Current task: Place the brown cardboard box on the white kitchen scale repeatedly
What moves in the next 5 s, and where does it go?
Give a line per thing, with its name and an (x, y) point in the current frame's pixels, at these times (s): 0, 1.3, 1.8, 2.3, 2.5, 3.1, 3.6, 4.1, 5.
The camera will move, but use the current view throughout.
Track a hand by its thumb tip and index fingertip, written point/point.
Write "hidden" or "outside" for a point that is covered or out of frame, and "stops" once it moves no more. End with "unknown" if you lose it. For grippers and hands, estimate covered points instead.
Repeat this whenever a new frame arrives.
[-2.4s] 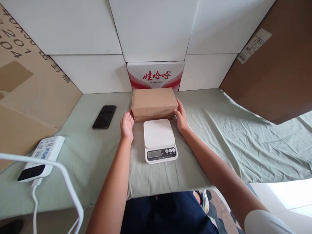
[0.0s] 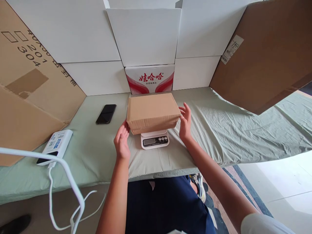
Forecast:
brown cardboard box: (153, 112) (149, 98) stops
left hand: (121, 133)/(126, 121) (128, 105)/(132, 103) (113, 109)/(120, 104) (123, 108)/(129, 104) (125, 107)/(130, 104) (126, 107)/(131, 106) (128, 106)/(132, 105) (127, 107)/(132, 105) (129, 105)/(133, 104)
right hand: (181, 115)/(183, 104) (164, 103)/(166, 94) (178, 101)/(179, 97) (177, 101)/(176, 98) (176, 101)/(176, 98) (171, 101)/(169, 97) (169, 101)/(168, 98) (169, 102)/(167, 98) (164, 104)/(166, 94)

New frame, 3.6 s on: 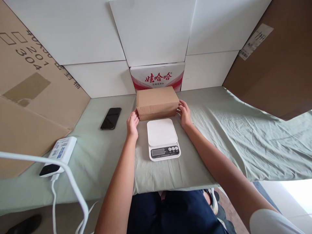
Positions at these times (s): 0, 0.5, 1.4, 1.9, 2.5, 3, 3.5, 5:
brown cardboard box: (157, 103) (157, 103) (158, 102) (157, 102) (157, 99) (161, 111) (162, 121) (163, 120)
left hand: (133, 112)/(138, 109) (133, 112)/(137, 109) (135, 110)/(139, 108) (136, 111)/(139, 108) (135, 111)/(136, 106) (133, 135)/(133, 122) (133, 144)/(134, 131) (131, 145)/(134, 133)
right hand: (180, 105)/(178, 101) (179, 106)/(177, 101) (174, 108)/(176, 97) (174, 108)/(178, 95) (173, 110)/(179, 95) (183, 127)/(191, 107) (185, 135)/(190, 115) (191, 131)/(189, 114)

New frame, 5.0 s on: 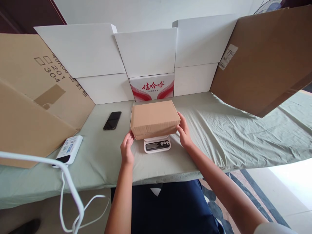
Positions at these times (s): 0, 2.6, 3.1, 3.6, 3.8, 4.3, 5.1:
brown cardboard box: (155, 120) (155, 120) (155, 120) (155, 120) (154, 118) (153, 103) (154, 105)
right hand: (176, 125)/(176, 113) (177, 124)/(177, 110) (177, 124)/(177, 110) (177, 123)/(177, 110) (175, 124)/(176, 111) (165, 107)/(170, 96) (165, 110)/(169, 100)

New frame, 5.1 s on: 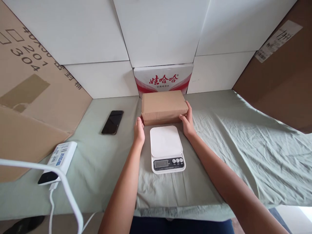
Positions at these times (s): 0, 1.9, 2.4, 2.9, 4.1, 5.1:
brown cardboard box: (164, 107) (164, 106) (171, 131) (169, 132) stops
right hand: (179, 115)/(185, 101) (178, 118)/(188, 101) (194, 148)/(205, 126) (193, 149)/(197, 127) (200, 144)/(206, 124) (200, 144)/(198, 126)

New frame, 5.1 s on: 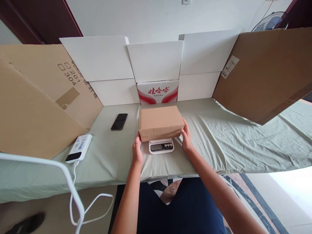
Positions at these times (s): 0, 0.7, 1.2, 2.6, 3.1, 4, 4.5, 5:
brown cardboard box: (161, 123) (157, 109) (157, 111) (158, 112) (156, 106) (159, 123) stops
left hand: (136, 139)/(141, 130) (139, 116)/(143, 115) (138, 117)/(143, 116) (136, 117)/(143, 116) (136, 120)/(138, 116) (136, 138)/(140, 132) stops
right hand: (181, 129)/(181, 119) (171, 115)/(175, 106) (169, 116)/(174, 107) (168, 118)/(173, 107) (171, 119)/(177, 106) (174, 133)/(178, 120) stops

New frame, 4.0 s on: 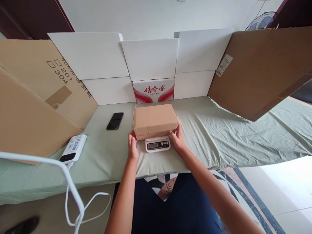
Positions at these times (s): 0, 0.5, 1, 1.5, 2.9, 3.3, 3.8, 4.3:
brown cardboard box: (155, 122) (155, 121) (156, 121) (154, 121) (153, 110) (151, 106) (157, 117) (156, 122)
left hand: (132, 137)/(136, 131) (136, 136)/(135, 129) (135, 137)/(136, 129) (135, 138)/(135, 130) (134, 117)/(138, 117) (128, 118)/(133, 117) (132, 134)/(136, 130) (132, 136)/(136, 132)
right hand: (169, 131)/(174, 118) (172, 130)/(178, 117) (171, 131)/(176, 118) (170, 131)/(175, 117) (164, 115)/(170, 104) (164, 119)/(171, 105) (170, 128)/(179, 115) (171, 132)/(178, 118)

